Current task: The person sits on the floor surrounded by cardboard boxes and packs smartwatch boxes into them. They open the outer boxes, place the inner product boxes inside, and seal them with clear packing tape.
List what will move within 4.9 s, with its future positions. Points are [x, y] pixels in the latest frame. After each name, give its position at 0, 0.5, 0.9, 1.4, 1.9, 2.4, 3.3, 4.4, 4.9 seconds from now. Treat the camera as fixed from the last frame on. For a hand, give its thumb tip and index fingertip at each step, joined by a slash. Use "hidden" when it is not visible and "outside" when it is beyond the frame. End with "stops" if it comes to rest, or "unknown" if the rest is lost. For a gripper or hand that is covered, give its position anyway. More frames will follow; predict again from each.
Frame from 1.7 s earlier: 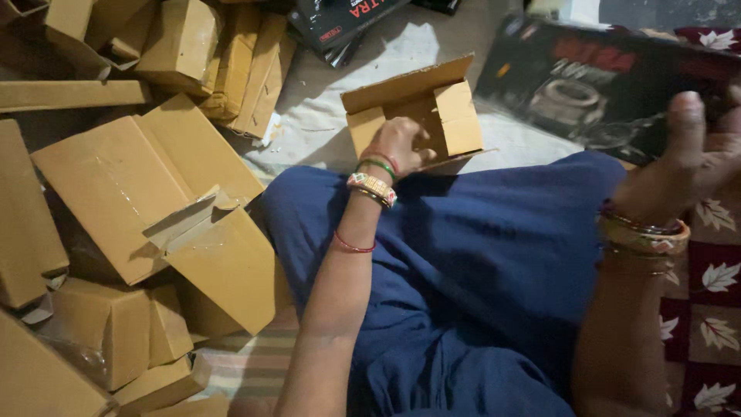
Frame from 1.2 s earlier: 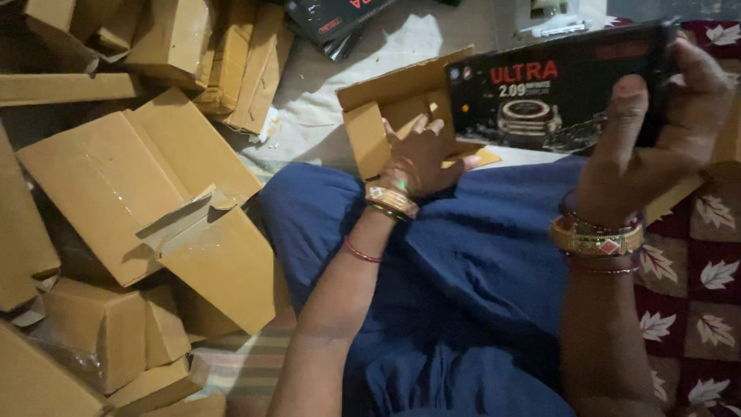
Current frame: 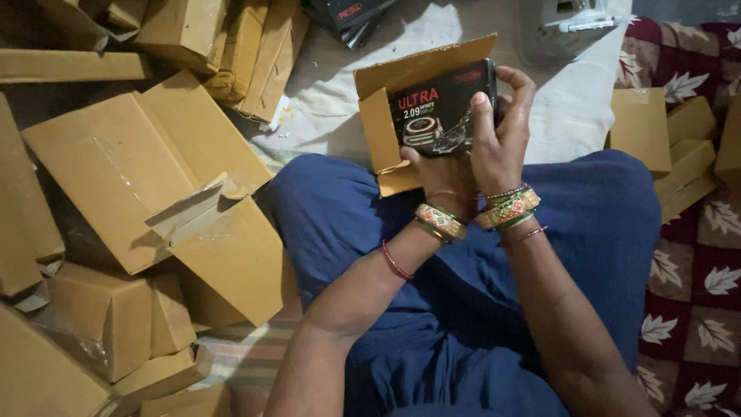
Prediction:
small brown cardboard box: [428, 118] [427, 115] [434, 121] [443, 116] [442, 114] [439, 115] [428, 110] [446, 104] [443, 98]
black smartwatch box: [443, 111] [434, 107] [441, 111] [446, 118] [446, 122] [439, 125] [428, 122] [433, 96] hidden
left hand: [476, 154]/[462, 130] [482, 143]/[465, 114] [484, 169]/[468, 152] [472, 176]/[438, 156] [471, 176]/[454, 132] [466, 187]/[447, 146] [408, 146]/[392, 85] [399, 94]/[372, 109] [418, 112]/[419, 74]
right hand: [477, 94]/[499, 69] [465, 126]/[474, 85] [471, 127]/[474, 117] [495, 116]/[497, 108] [492, 122]/[497, 119] [482, 143]/[486, 119] [464, 154]/[477, 117] [486, 82]/[535, 68] [477, 72]/[519, 47]

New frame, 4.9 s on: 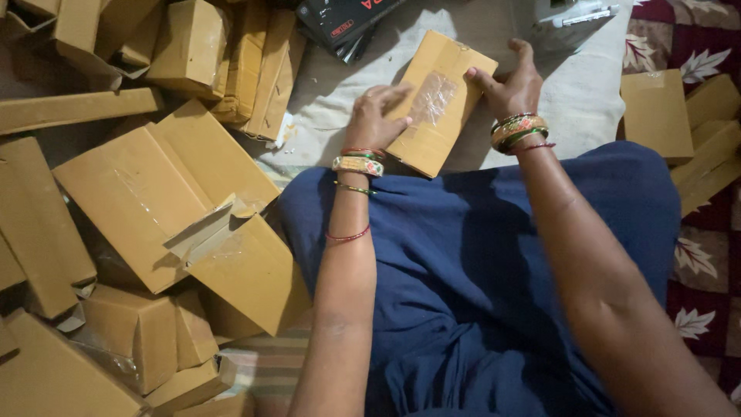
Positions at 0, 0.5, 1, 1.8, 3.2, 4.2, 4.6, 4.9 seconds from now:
small brown cardboard box: [439, 104] [438, 106] [442, 102] [437, 101] [440, 92] [421, 87] [432, 85] [436, 91]
left hand: [412, 121]/[410, 84] [417, 135]/[423, 96] [415, 133]/[422, 104] [455, 155]/[427, 104] [454, 153]/[424, 101] [444, 143]/[420, 105] [440, 148]/[412, 96] [444, 140]/[389, 90]
right hand: [472, 76]/[513, 46] [475, 79]/[482, 55] [419, 176]/[457, 83] [468, 140]/[483, 89] [597, 45]/[597, 41] [433, 81]/[430, 43] [444, 93]/[449, 77] [426, 117]/[433, 75]

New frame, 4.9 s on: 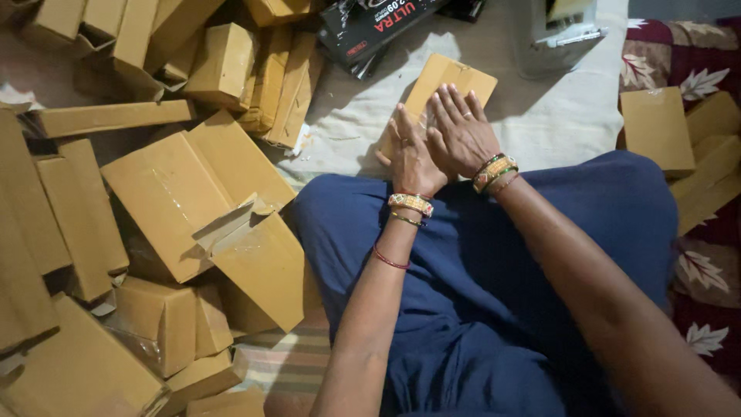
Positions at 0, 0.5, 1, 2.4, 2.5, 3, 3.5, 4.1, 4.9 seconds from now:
small brown cardboard box: [441, 111] [444, 113] [441, 112] [476, 101] [472, 110] [447, 118] [444, 120] [453, 126] [719, 149]
left hand: [451, 155]/[399, 110] [439, 168]/[397, 108] [442, 164]/[390, 113] [443, 146]/[420, 118] [436, 153]/[437, 124] [384, 131]/[377, 127] [390, 129]/[390, 137] [401, 122]/[400, 126] [448, 132]/[433, 118]
right hand: [432, 134]/[439, 97] [437, 172]/[421, 156] [431, 147]/[415, 123] [499, 142]/[517, 106] [533, 128]/[540, 102] [412, 162]/[421, 123] [447, 134]/[469, 94] [518, 122]/[514, 123] outside/[731, 188]

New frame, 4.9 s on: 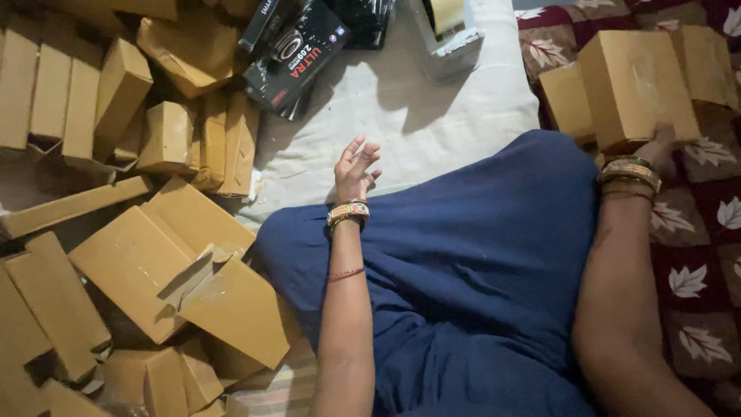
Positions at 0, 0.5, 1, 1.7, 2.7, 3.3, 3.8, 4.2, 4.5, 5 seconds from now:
small brown cardboard box: [638, 88] [644, 100] [633, 127] stops
black smartwatch box lid: [298, 54] [298, 54] [298, 54] [300, 75] [379, 121] [377, 126] [375, 110] [404, 107] stops
white plastic tray: hidden hidden hidden hidden hidden [377, 145] [374, 143] [324, 132] [328, 107] [284, 122]
smartwatch body: hidden hidden hidden hidden hidden hidden [352, 118] [290, 114] [381, 108] [401, 121]
black ribbed watch strap: hidden hidden hidden hidden hidden hidden hidden [323, 123] [327, 135] [320, 138]
white charging cable: hidden hidden hidden hidden hidden hidden [382, 150] [338, 145] hidden hidden
left hand: [368, 146]/[361, 136] [375, 153]/[365, 143] [335, 143]/[333, 135] [302, 150]/[305, 148] [372, 147]/[376, 140] [368, 149]/[368, 140] [363, 152]/[361, 146] [327, 148]/[312, 139] [332, 150]/[317, 129] [298, 151]/[282, 145]
right hand: [671, 115]/[667, 121] [660, 101]/[665, 102] [513, 64]/[515, 53] [326, 51]/[326, 61] [387, 168]/[400, 122] [385, 166]/[395, 127] [392, 154]/[400, 114] [407, 154]/[416, 116] [411, 149]/[415, 118] [412, 150]/[404, 113]

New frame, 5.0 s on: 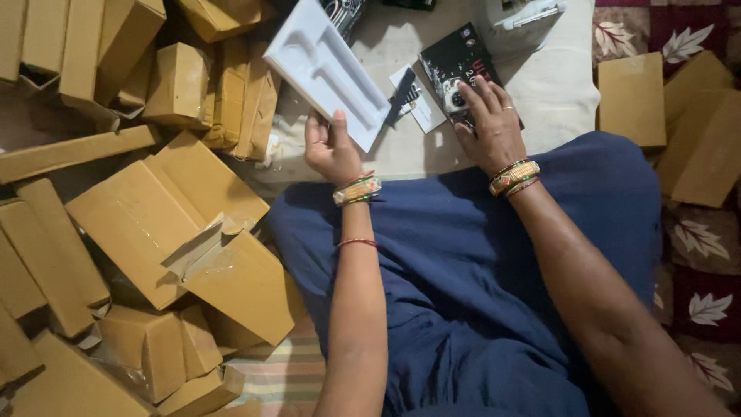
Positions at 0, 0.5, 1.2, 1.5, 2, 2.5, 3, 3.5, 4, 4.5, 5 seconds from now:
white plastic tray: [328, 74] [347, 85] [416, 105] [426, 107] [436, 114] [437, 101] [351, 89] [343, 93] [376, 90] [363, 91] [310, 96]
smartwatch body: [456, 95] [468, 108] [482, 98] [473, 108] [451, 90] [407, 64] [309, 70] [302, 78] [338, 67] [326, 68] [264, 96]
black ribbed watch strap: [399, 96] [399, 96] [399, 96] [399, 96] [399, 96] [399, 96] [399, 96] [393, 97] [354, 75] [356, 86] [298, 91]
left hand: [339, 111]/[320, 101] [342, 112]/[333, 102] [400, 121]/[395, 108] [407, 124]/[403, 110] [419, 132]/[417, 114] [419, 125]/[419, 101] [346, 110]/[337, 96] [339, 115]/[333, 104] [363, 114]/[359, 97] [356, 114]/[348, 97] [313, 122]/[297, 107]
right hand: [460, 129]/[463, 87] [459, 118]/[456, 99] [492, 90]/[482, 80] [484, 102]/[492, 95] [465, 86]/[472, 77] [416, 67]/[429, 61] [453, 74]/[454, 70] [428, 125]/[440, 111] [420, 94]/[423, 82] [412, 90]/[418, 79] [412, 108]/[397, 88]

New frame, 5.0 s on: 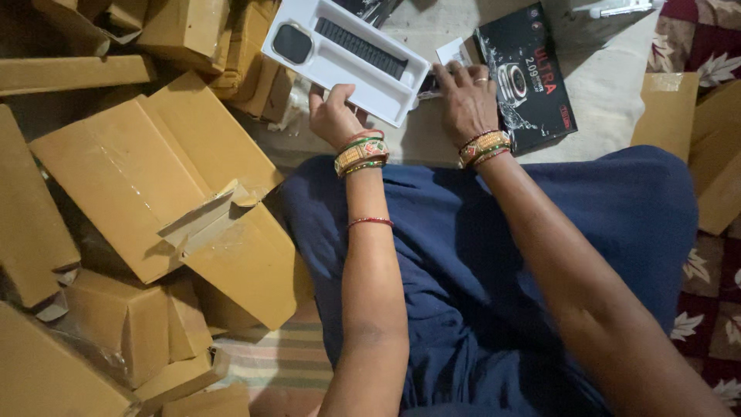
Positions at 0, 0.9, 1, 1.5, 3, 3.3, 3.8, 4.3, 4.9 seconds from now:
black smartwatch box lid: [526, 78] [526, 78] [526, 78] [526, 78] [526, 78] [526, 78] [522, 68] [486, 53] [454, 80]
white plastic tray: [346, 56] [395, 65] [390, 65] [354, 59] [375, 50] [396, 50] [410, 52] [436, 67] hidden
smartwatch body: [292, 44] [357, 26] [352, 27] [303, 43] [328, 14] [362, 6] [366, 4] [417, 18] hidden
black ribbed watch strap: [361, 49] [414, 60] [414, 60] [370, 54] [394, 41] [410, 46] [438, 55] hidden hidden
black watch strap with buckle: [430, 87] [406, 43] [407, 50] [368, 47] [394, 36] [410, 40] [437, 48] hidden hidden
white charging cable: hidden hidden hidden [432, 105] [385, 73] [405, 74] [424, 93] [452, 113] hidden
white paper leaflet: [453, 56] [453, 56] [453, 56] [453, 56] [479, 48] [435, 35] [404, 34] [447, 52] hidden
left hand: [346, 88]/[326, 66] [387, 89]/[376, 64] [383, 87]/[370, 63] [355, 91]/[334, 67] [368, 66]/[356, 50] [387, 66]/[377, 46] [393, 66]/[383, 45] [428, 78]/[424, 59] [416, 67]/[433, 58]
right hand: [450, 93]/[439, 67] [427, 48]/[434, 32] [441, 40]/[448, 25] [443, 113]/[449, 108] [497, 67]/[501, 55] [457, 49]/[466, 42] [491, 110]/[545, 57] [471, 103]/[517, 59] [448, 163]/[470, 85]

